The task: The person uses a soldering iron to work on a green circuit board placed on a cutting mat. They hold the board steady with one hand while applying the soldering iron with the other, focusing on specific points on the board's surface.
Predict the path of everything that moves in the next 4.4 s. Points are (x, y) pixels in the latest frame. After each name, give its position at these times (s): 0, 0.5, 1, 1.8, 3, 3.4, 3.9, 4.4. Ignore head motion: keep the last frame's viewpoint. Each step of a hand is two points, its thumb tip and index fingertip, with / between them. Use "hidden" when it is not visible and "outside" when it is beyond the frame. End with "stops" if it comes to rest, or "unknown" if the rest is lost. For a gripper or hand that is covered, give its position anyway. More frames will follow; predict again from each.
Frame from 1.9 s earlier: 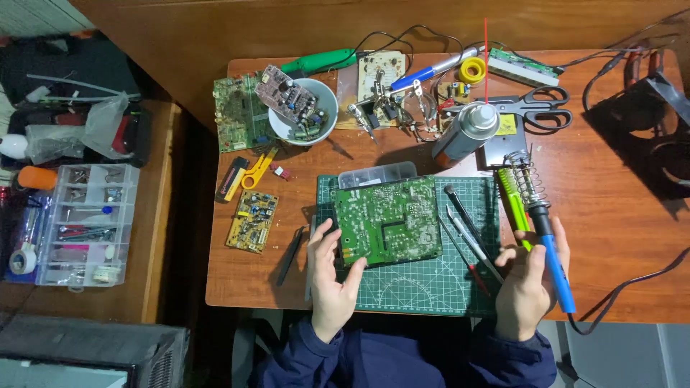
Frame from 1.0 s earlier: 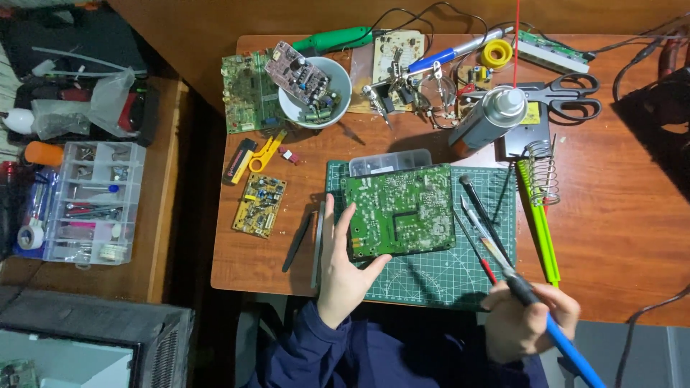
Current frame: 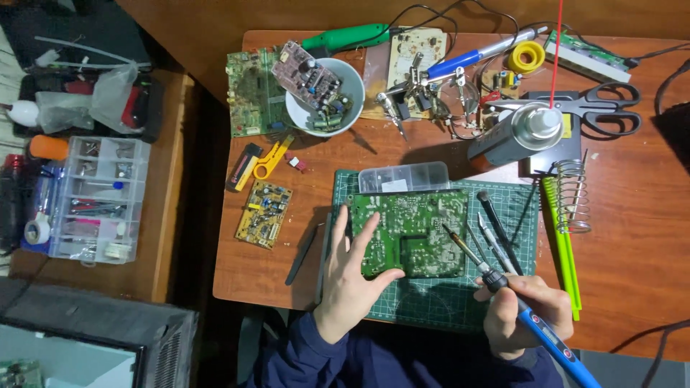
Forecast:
blue soldering iron: (520, 307) (519, 302) (529, 303) (519, 317) (498, 297) (495, 309) (490, 354) (501, 386)
large green circuit board: (409, 234) (410, 229) (409, 230) (410, 230) (401, 230) (400, 236) (392, 272) (403, 312)
left hand: (400, 273)/(377, 217) (431, 266)/(402, 218) (414, 269)/(389, 231) (403, 265)/(371, 228) (401, 259)/(374, 211) (397, 269)/(372, 219) (382, 301)/(355, 261) (392, 343)/(345, 301)
right hand: (506, 288)/(517, 283) (507, 289)/(522, 284) (519, 292)/(534, 288) (512, 300)/(518, 301) (484, 273)/(489, 269) (482, 288)/(488, 285) (479, 335)/(483, 324) outside/(507, 370)

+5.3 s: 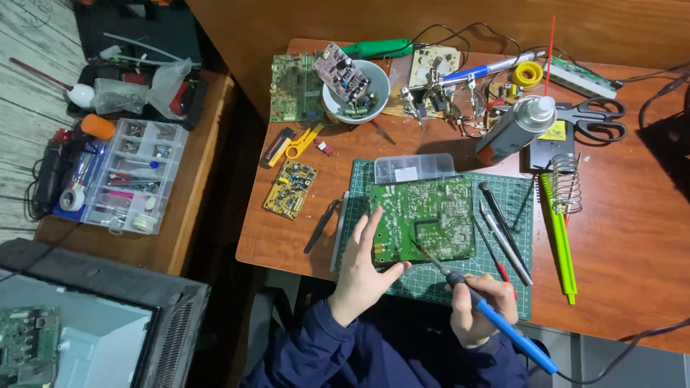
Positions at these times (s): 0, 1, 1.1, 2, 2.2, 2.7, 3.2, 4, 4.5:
blue soldering iron: (479, 302) (465, 296) (466, 296) (461, 294) (460, 294) (449, 295) (454, 299) (466, 298) (466, 297)
left hand: (407, 265)/(379, 210) (404, 263)/(363, 210) (403, 263)/(358, 210) (405, 267)/(367, 212) (406, 268)/(367, 213) (406, 269)/(367, 216) (406, 269)/(365, 215) (404, 267)/(371, 218) (403, 266)/(371, 220)
right hand: (461, 283)/(470, 281) (444, 278)/(457, 273) (448, 280)/(459, 274) (443, 281)/(455, 274) (440, 280)/(453, 272) (427, 282)/(441, 274) (431, 281)/(443, 279) (450, 282)/(458, 275) (447, 282)/(457, 274)

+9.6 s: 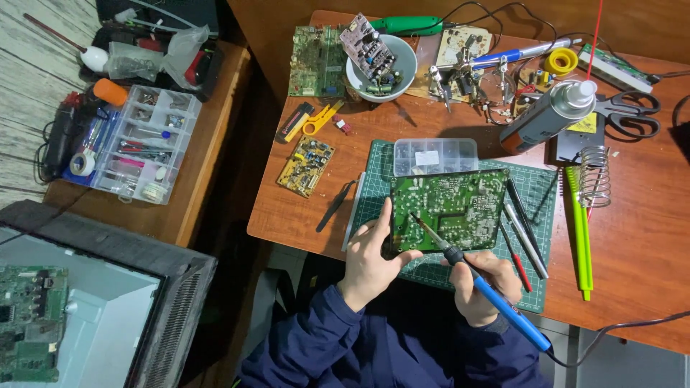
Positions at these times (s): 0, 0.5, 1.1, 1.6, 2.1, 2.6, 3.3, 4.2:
blue soldering iron: (478, 280) (477, 280) (479, 282) (466, 280) stops
right hand: (460, 266)/(469, 261) (460, 265)/(469, 260) (463, 265)/(474, 261) (446, 267)/(459, 259) stops

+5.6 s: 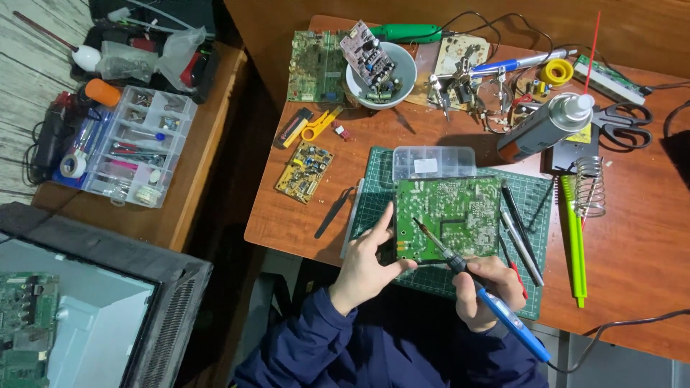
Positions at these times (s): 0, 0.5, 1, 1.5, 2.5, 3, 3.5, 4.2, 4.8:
blue soldering iron: (481, 291) (485, 305) (486, 311) (485, 312) (491, 309) (490, 308) (480, 315) (478, 317) (487, 314)
left hand: (417, 267)/(388, 203) (407, 265)/(389, 201) (402, 259)/(384, 202) stops
right hand: (463, 273)/(474, 268) (471, 288)/(476, 283) (474, 293)/(478, 294) (469, 293)/(474, 294) (478, 292)/(481, 292) (476, 292)/(477, 290) (461, 299)/(468, 295) (459, 298)/(463, 297) (469, 297)/(471, 293)

